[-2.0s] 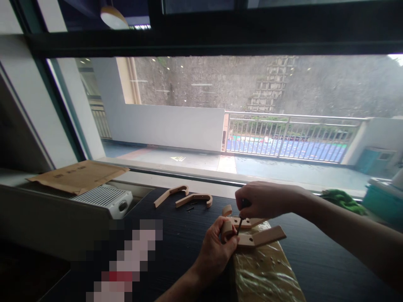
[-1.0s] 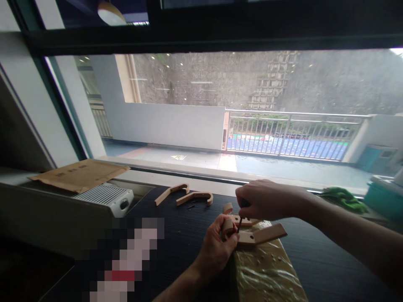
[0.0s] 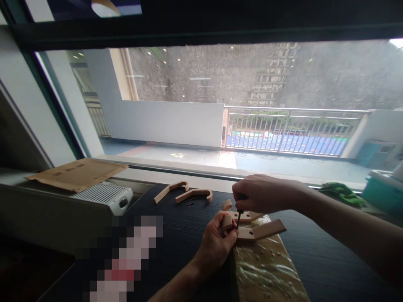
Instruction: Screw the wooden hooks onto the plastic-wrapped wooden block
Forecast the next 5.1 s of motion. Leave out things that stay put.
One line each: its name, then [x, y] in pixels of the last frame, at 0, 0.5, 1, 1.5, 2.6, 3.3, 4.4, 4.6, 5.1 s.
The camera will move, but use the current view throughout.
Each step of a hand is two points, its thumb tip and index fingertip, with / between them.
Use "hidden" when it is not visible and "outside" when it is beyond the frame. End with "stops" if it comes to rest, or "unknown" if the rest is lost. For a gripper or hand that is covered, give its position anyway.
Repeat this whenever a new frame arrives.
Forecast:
right hand: [239, 204]/[242, 206] [247, 206]/[243, 205] [245, 208]/[243, 206] [242, 202]/[244, 207] [246, 207]/[245, 208] [244, 204]/[246, 207] [250, 205]/[248, 209] [249, 205]/[248, 206] [242, 200]/[247, 205]

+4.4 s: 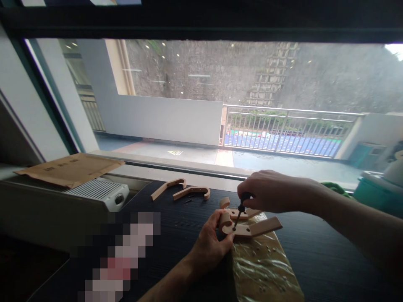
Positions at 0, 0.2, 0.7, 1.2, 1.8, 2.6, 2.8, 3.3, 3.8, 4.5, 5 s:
right hand: [248, 203]/[246, 206] [247, 202]/[246, 203] [240, 198]/[245, 202] [242, 200]/[243, 206] [242, 198]/[242, 203] [239, 192]/[242, 197] [243, 201]/[240, 199] [240, 199]/[244, 201] [242, 199]/[244, 202] [241, 197]/[246, 200] [242, 202]/[244, 206]

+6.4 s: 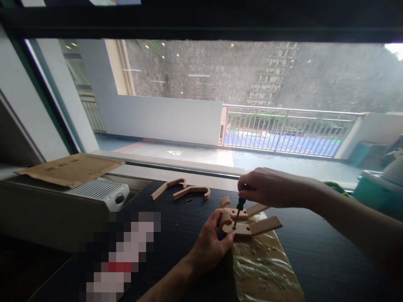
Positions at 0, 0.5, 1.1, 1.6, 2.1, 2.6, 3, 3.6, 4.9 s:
left hand: [233, 233]/[232, 217] [234, 233]/[233, 218] [233, 232]/[233, 217] [233, 233]/[233, 218] [233, 233]/[233, 218] [233, 233]/[232, 215] [231, 234]/[227, 210] stops
right hand: [242, 194]/[247, 199] [239, 200]/[242, 204] [243, 197]/[244, 202] [250, 196]/[244, 201] [243, 197]/[241, 198] [239, 193]/[242, 200] [241, 199]/[235, 202] [244, 199]/[237, 202] [236, 187]/[236, 193]

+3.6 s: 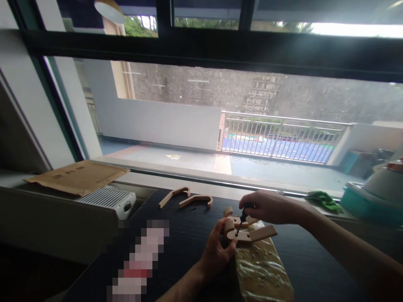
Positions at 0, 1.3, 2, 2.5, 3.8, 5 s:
right hand: [247, 211]/[240, 213] [240, 201]/[240, 205] [242, 205]/[243, 208] [242, 206]/[243, 211] [244, 204]/[244, 210] [248, 206]/[243, 211]

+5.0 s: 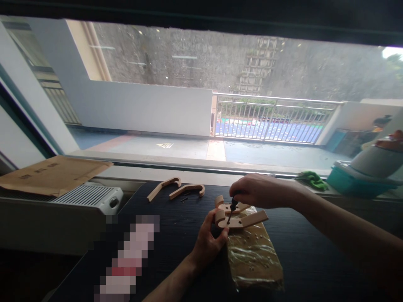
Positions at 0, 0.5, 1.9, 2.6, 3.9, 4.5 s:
right hand: [238, 199]/[233, 203] [238, 200]/[233, 204] [238, 198]/[231, 203] [237, 200]/[231, 203] [230, 200]/[230, 203] [230, 199]/[232, 202]

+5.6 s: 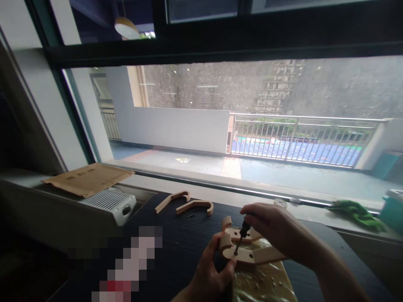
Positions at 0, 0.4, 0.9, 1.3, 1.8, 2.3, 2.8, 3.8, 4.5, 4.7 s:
right hand: [246, 217]/[239, 217] [252, 217]/[239, 212] [243, 217]/[237, 214] [244, 221]/[237, 218] [242, 220]/[235, 215] [240, 220]/[236, 218] [239, 218]/[239, 222] [247, 218]/[235, 209] [245, 219]/[236, 212] [248, 220]/[236, 213]

